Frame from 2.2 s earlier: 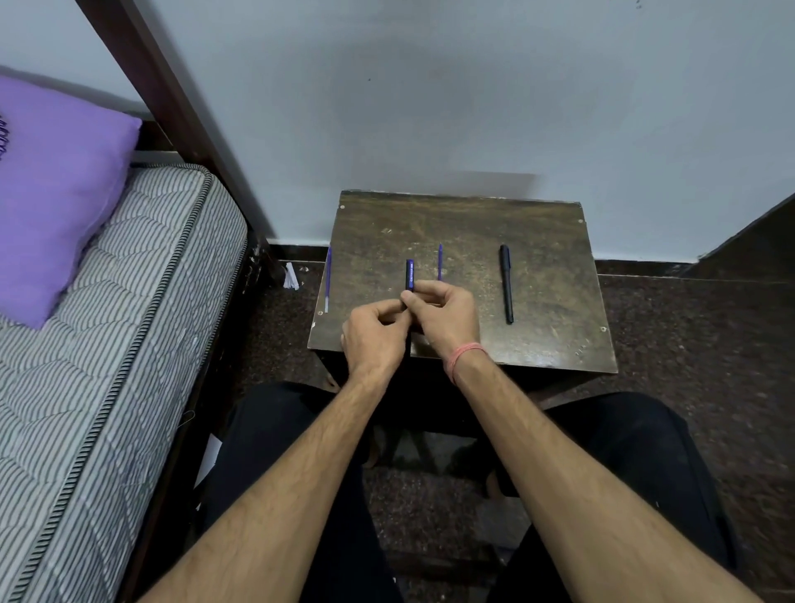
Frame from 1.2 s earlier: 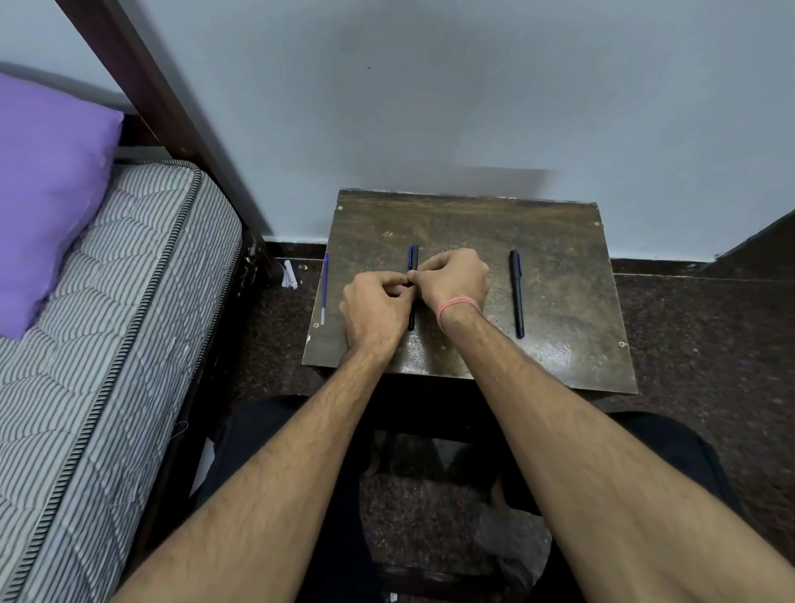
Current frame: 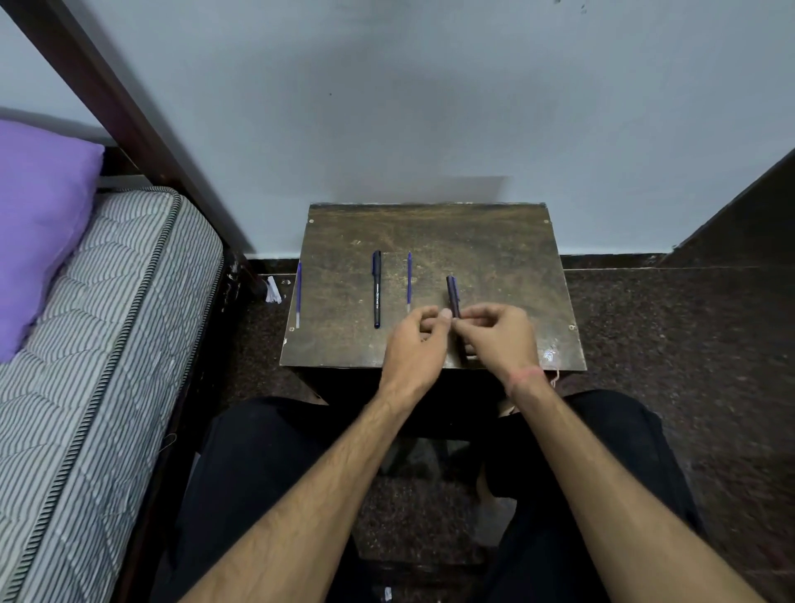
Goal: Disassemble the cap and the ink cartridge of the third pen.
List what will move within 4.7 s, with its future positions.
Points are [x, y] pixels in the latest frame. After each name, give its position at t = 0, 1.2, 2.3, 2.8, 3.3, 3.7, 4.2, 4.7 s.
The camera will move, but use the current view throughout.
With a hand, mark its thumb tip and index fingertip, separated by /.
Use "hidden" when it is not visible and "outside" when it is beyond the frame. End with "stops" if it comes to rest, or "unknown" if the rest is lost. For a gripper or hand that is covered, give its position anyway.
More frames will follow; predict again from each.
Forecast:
dark pen body: [457, 317] [433, 324] [422, 338] [430, 328] [435, 315] [439, 324] [442, 337] [436, 346]
dark blue pen cap: [452, 290] [443, 304] [457, 301] [474, 288] stops
blue pen tip section: hidden hidden [427, 320] [435, 308] [438, 298] [446, 305] [451, 312] [443, 309]
left hand: [445, 311]/[445, 311] [437, 317]/[453, 342] [423, 336]/[431, 358] [439, 324]/[454, 338] [433, 314]/[449, 329] [440, 323]/[447, 343] [446, 337]/[463, 339] [442, 336]/[457, 337]
right hand: [451, 324]/[456, 321] [439, 307]/[427, 313] [459, 300]/[454, 299] [466, 293]/[486, 288] [457, 282]/[480, 285] [450, 311]/[451, 312] [445, 315]/[443, 323] [431, 309]/[435, 321]

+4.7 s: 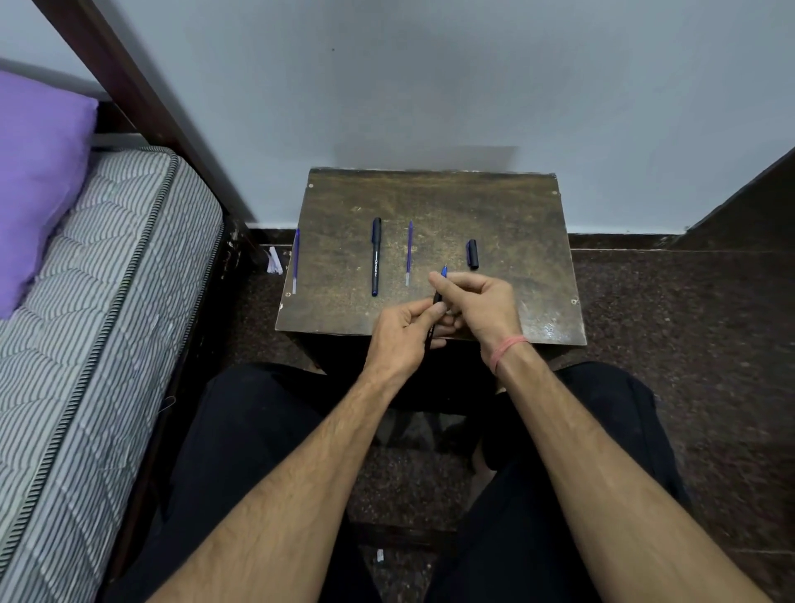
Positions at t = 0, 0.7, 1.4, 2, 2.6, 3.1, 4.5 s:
blue pen tip section: [442, 277] [434, 287] [432, 279] [426, 275] [427, 274] [430, 273] [447, 266]
left hand: [440, 305]/[455, 306] [437, 307]/[450, 315] [433, 298]/[449, 302] [428, 297]/[444, 291] [429, 301]/[445, 299] [430, 299]/[447, 300] [424, 299]/[440, 308]
right hand: [430, 277]/[434, 289] [429, 271]/[422, 286] [430, 263]/[420, 274] [421, 286]/[430, 281] [430, 283]/[421, 273] [429, 278]/[429, 267] [447, 266]/[449, 263]

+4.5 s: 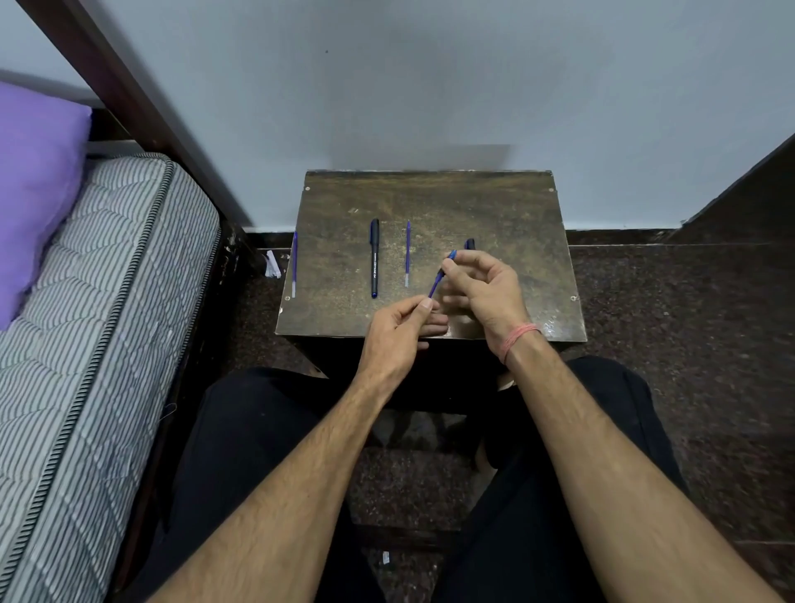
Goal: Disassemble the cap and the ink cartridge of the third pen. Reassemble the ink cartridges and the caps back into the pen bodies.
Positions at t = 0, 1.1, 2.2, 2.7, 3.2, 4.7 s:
blue pen tip section: [446, 266] [489, 262] stops
blue ink cartridge: [407, 254] [407, 254] [407, 254] [407, 254] hidden [468, 266]
blue ink cartridge: [432, 290] [429, 287] [336, 219] [311, 269] stops
left hand: [424, 300]/[440, 308] [428, 299]/[439, 298] [368, 282]/[372, 278] unknown
right hand: [446, 266]/[448, 263] [448, 274]/[452, 283] [332, 226]/[345, 217] [305, 273]/[313, 270] [351, 225]/[364, 232] [462, 278]/[455, 258]

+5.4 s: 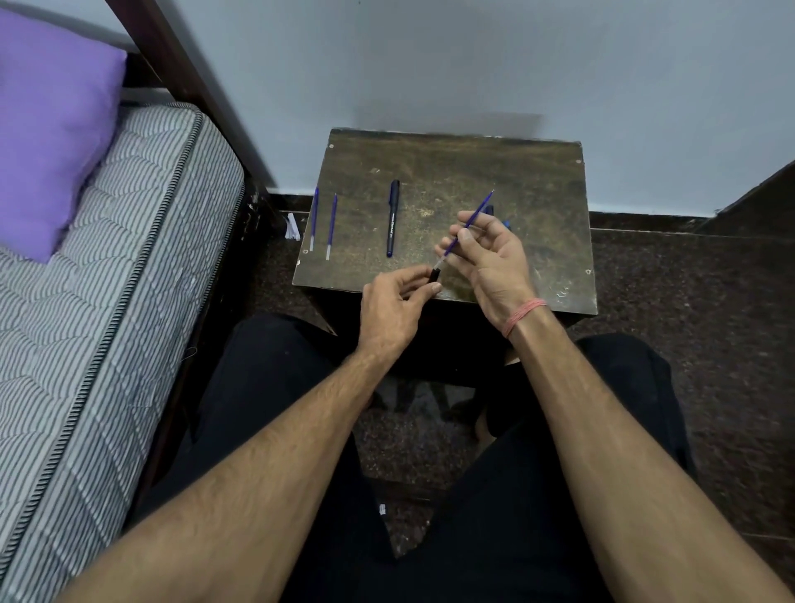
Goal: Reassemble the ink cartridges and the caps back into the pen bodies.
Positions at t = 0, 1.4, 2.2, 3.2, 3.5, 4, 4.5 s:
blue pen tip section: [507, 225] [508, 229] [480, 218] [444, 245] stops
blue ink cartridge: [465, 228] [435, 252] [441, 254] hidden hidden hidden hidden
right hand: [459, 238]/[457, 225] [505, 235]/[505, 220] [478, 232]/[472, 218] [441, 254]/[442, 252] [439, 255]/[447, 257] [434, 252]/[447, 238] [433, 255]/[451, 238]

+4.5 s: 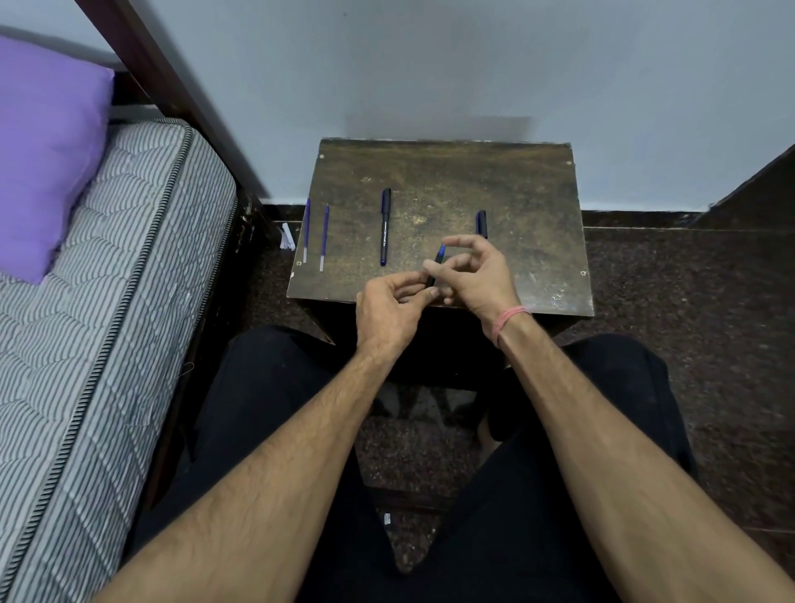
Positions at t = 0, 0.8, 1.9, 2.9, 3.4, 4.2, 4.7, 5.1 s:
dark blue pen cap: [482, 224] [482, 224] [482, 224] [476, 225] [467, 237] [456, 227] [431, 247] [430, 250]
right hand: [426, 263]/[444, 244] [429, 256]/[443, 258] [436, 255]/[431, 252] [476, 218]/[478, 217] [471, 247]/[467, 241] [455, 228]/[451, 229] [433, 251]/[429, 233] [436, 248]/[426, 240]

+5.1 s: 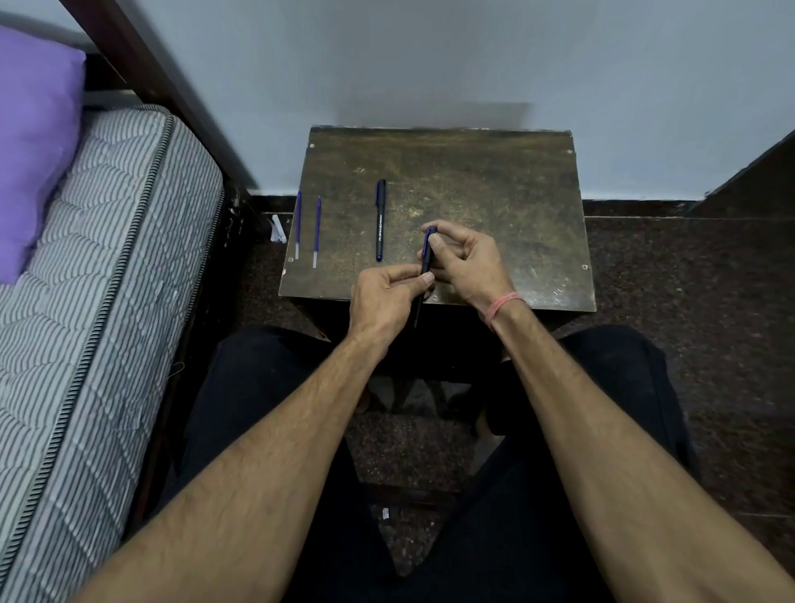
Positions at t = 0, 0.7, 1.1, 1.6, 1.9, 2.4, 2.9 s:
dark capped pen: [380, 220] [380, 220] [388, 217] [433, 231] stops
dark pen body: [422, 281] [433, 253] [452, 230] [443, 233] stops
dark blue pen cap: [429, 245] [434, 220] [447, 197] [442, 202] stops
blue ink cartridge: [298, 224] [298, 224] [298, 224] [298, 224] [298, 224] [307, 223] [379, 220]
blue ink cartridge: [317, 231] [317, 231] [317, 231] [317, 231] [317, 231] [317, 228] [381, 221]
left hand: [431, 278]/[429, 274] [445, 263]/[437, 253] [395, 219]/[385, 207] [449, 240]/[429, 229] [437, 233]/[426, 229] [328, 227]/[301, 216] [387, 212]/[375, 219]
right hand: [435, 242]/[424, 234] [428, 249]/[435, 254] [440, 215]/[449, 217] [439, 217]/[448, 218] [429, 215]/[447, 217] [432, 217]/[448, 218] [434, 222]/[447, 205]

